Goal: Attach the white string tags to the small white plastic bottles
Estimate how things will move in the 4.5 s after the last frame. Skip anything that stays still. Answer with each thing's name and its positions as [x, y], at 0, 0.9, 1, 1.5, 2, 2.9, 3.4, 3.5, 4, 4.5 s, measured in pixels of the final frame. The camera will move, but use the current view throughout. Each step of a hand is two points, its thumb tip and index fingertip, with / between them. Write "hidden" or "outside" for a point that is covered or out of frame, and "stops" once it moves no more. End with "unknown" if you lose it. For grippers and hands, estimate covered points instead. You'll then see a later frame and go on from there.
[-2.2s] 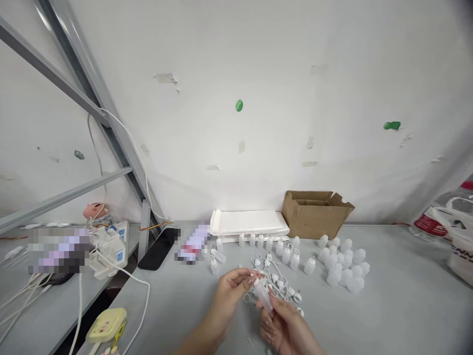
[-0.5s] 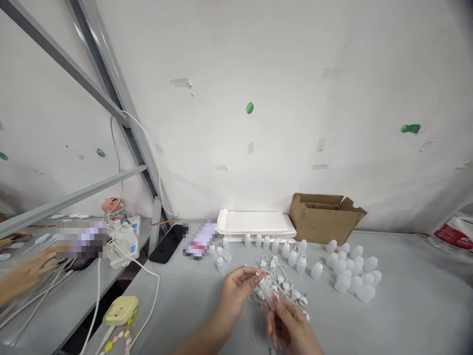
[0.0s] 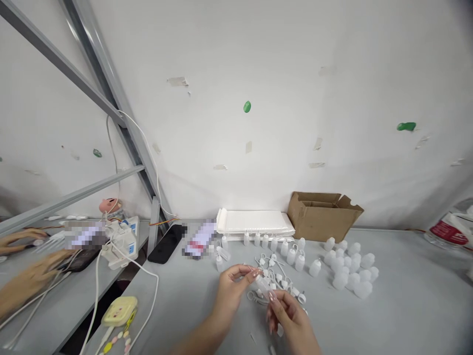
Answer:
small translucent white plastic bottle: [264, 288] [268, 293] [268, 294] [267, 295] [265, 300] [263, 291] stops
left hand: [259, 271]/[257, 274] [261, 277]/[259, 279] [261, 278]/[259, 280] [248, 258]/[261, 263] [244, 258]/[249, 256] [250, 263]/[250, 266] [247, 264]/[249, 262] [248, 264]/[249, 262] [249, 265]/[251, 263] [252, 266]/[254, 274]
right hand: [271, 294]/[266, 303] [274, 293]/[265, 310] [276, 292]/[267, 315] [275, 289]/[270, 320] [269, 289]/[270, 326] [274, 291]/[268, 310] [275, 292]/[267, 309] [275, 292]/[267, 308] [276, 293]/[267, 308] [274, 293]/[272, 314]

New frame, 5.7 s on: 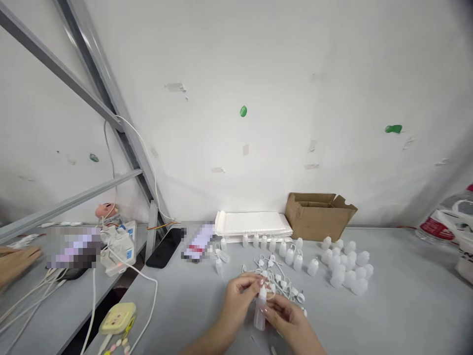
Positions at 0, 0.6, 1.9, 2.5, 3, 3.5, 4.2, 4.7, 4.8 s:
small translucent white plastic bottle: [260, 312] [237, 249] stops
white string tag: [262, 291] [236, 243] stops
small translucent white plastic bottle: [358, 287] [358, 287] [358, 287] [359, 285] [308, 298] [272, 304] [272, 299] [273, 298] [278, 296]
white string tag: hidden hidden hidden hidden [260, 281] [249, 274] [256, 282] [261, 286] [256, 281]
left hand: [263, 278]/[266, 286] [255, 274]/[258, 267] [245, 275]/[249, 271] [256, 276]/[259, 272] [260, 276]/[262, 278] [247, 265]/[249, 264] [259, 273]/[260, 272] [264, 279]/[266, 277] [258, 272]/[260, 269]
right hand: [262, 304]/[259, 305] [237, 248]/[235, 244] [350, 268]/[356, 266] [354, 283]/[360, 287] [303, 299]/[305, 301] [272, 313]/[269, 303] [275, 311]/[272, 301] [274, 309]/[273, 301] [278, 306]/[276, 298]

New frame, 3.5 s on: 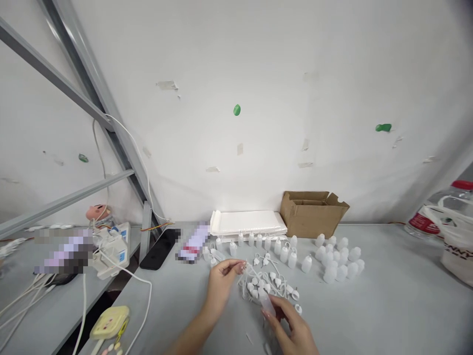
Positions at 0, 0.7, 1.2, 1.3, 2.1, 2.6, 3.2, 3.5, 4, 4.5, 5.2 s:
small translucent white plastic bottle: [267, 303] [267, 297] [268, 296] [273, 294] [274, 297] [266, 303] [263, 307] [266, 304] [263, 309] [269, 302] [267, 303]
white string tag: [245, 273] [251, 281] [256, 285] [251, 281] [251, 280] [255, 283] [251, 284] [254, 285] [251, 287] [249, 284] [249, 282]
left hand: [243, 264]/[245, 263] [254, 272]/[255, 271] [259, 278]/[261, 276] [253, 271]/[255, 268] [252, 271]/[256, 265] [256, 275]/[259, 269] [243, 266]/[244, 258] [246, 268]/[248, 261] [250, 268]/[250, 267] [241, 261]/[242, 261] [240, 263]/[241, 262]
right hand: [267, 311]/[265, 302] [269, 309]/[267, 300] [269, 308]/[268, 299] [273, 304]/[271, 297] [274, 304]/[272, 296] [266, 312]/[264, 303] [265, 317]/[262, 307] [266, 315]/[264, 305] [265, 317]/[263, 308] [269, 313]/[266, 304] [268, 312]/[266, 303]

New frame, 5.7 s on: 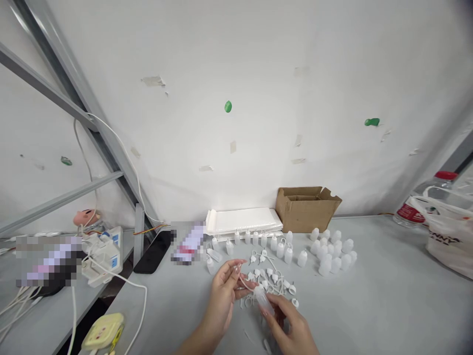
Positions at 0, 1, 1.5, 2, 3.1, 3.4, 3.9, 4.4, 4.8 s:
small translucent white plastic bottle: [263, 301] [266, 300] [263, 301] [255, 291] stops
white string tag: [248, 284] [260, 288] [257, 291] [243, 289] [247, 283] [248, 284] [239, 283] [244, 280] [249, 277]
left hand: [242, 264]/[244, 262] [265, 285]/[265, 286] [262, 284]/[268, 295] [249, 271]/[256, 277] [251, 274]/[257, 279] [249, 270]/[259, 274] [245, 268]/[253, 273] [246, 269]/[258, 280] [251, 272]/[258, 274]
right hand: [263, 310]/[261, 300] [267, 307]/[266, 301] [259, 305]/[262, 310] [256, 301]/[255, 292] [253, 296]/[254, 298] [260, 286]/[258, 298] [253, 293]/[252, 291] [265, 287]/[257, 304] [260, 282]/[248, 299]

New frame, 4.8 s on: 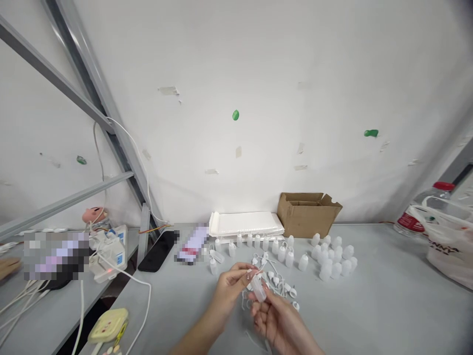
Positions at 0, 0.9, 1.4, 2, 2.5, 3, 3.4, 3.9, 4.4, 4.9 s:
small translucent white plastic bottle: [258, 288] [273, 281] [273, 286] [271, 287] [265, 292] [265, 295] [265, 295] [268, 297] [266, 299] [264, 301]
white string tag: [252, 277] [249, 283] [244, 295] [246, 291] [254, 281] [253, 285] [255, 280] [258, 285] stops
left hand: [254, 272]/[261, 275] [245, 283]/[254, 280] [248, 273]/[246, 269] [247, 298]/[250, 284] [251, 274]/[251, 273] [257, 278]/[257, 282] [258, 279]/[259, 279] [262, 285]/[262, 282] [261, 287]/[261, 285] [259, 285]/[258, 286]
right hand: [263, 282]/[251, 298] [275, 286]/[269, 289] [273, 287]/[268, 290] [273, 287]/[268, 291] [266, 295]/[263, 293] [266, 303]/[264, 296] [267, 293]/[262, 307] [271, 289]/[266, 314] [269, 288]/[264, 315] [267, 298]/[264, 315]

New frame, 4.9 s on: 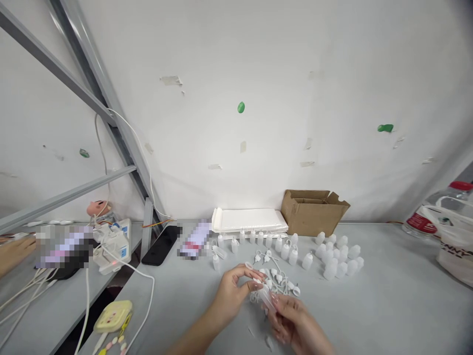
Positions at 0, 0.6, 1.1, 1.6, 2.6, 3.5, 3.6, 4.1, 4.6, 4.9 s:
small translucent white plastic bottle: [267, 299] [284, 277] [278, 287] [282, 279] [273, 294] [276, 291] [276, 290] [273, 306] [243, 264] [231, 263]
white string tag: [259, 283] [259, 283] [257, 279] [257, 273] [261, 278] [265, 283] [266, 283] [265, 293] [244, 258] [230, 258]
left hand: [262, 283]/[262, 284] [262, 283]/[264, 278] [261, 279]/[263, 267] [259, 274]/[259, 267] [255, 275]/[258, 269] [256, 279]/[263, 271] [258, 279]/[261, 266] [261, 281]/[263, 289] [255, 296]/[261, 292] [262, 312]/[266, 302]
right hand: [270, 297]/[267, 313] [293, 277]/[281, 292] [286, 284]/[275, 300] [289, 281]/[281, 296] [276, 296]/[281, 309] [277, 292]/[284, 308] [280, 290]/[285, 307] [274, 316]/[277, 323] [244, 269]/[244, 271] [230, 272]/[232, 267]

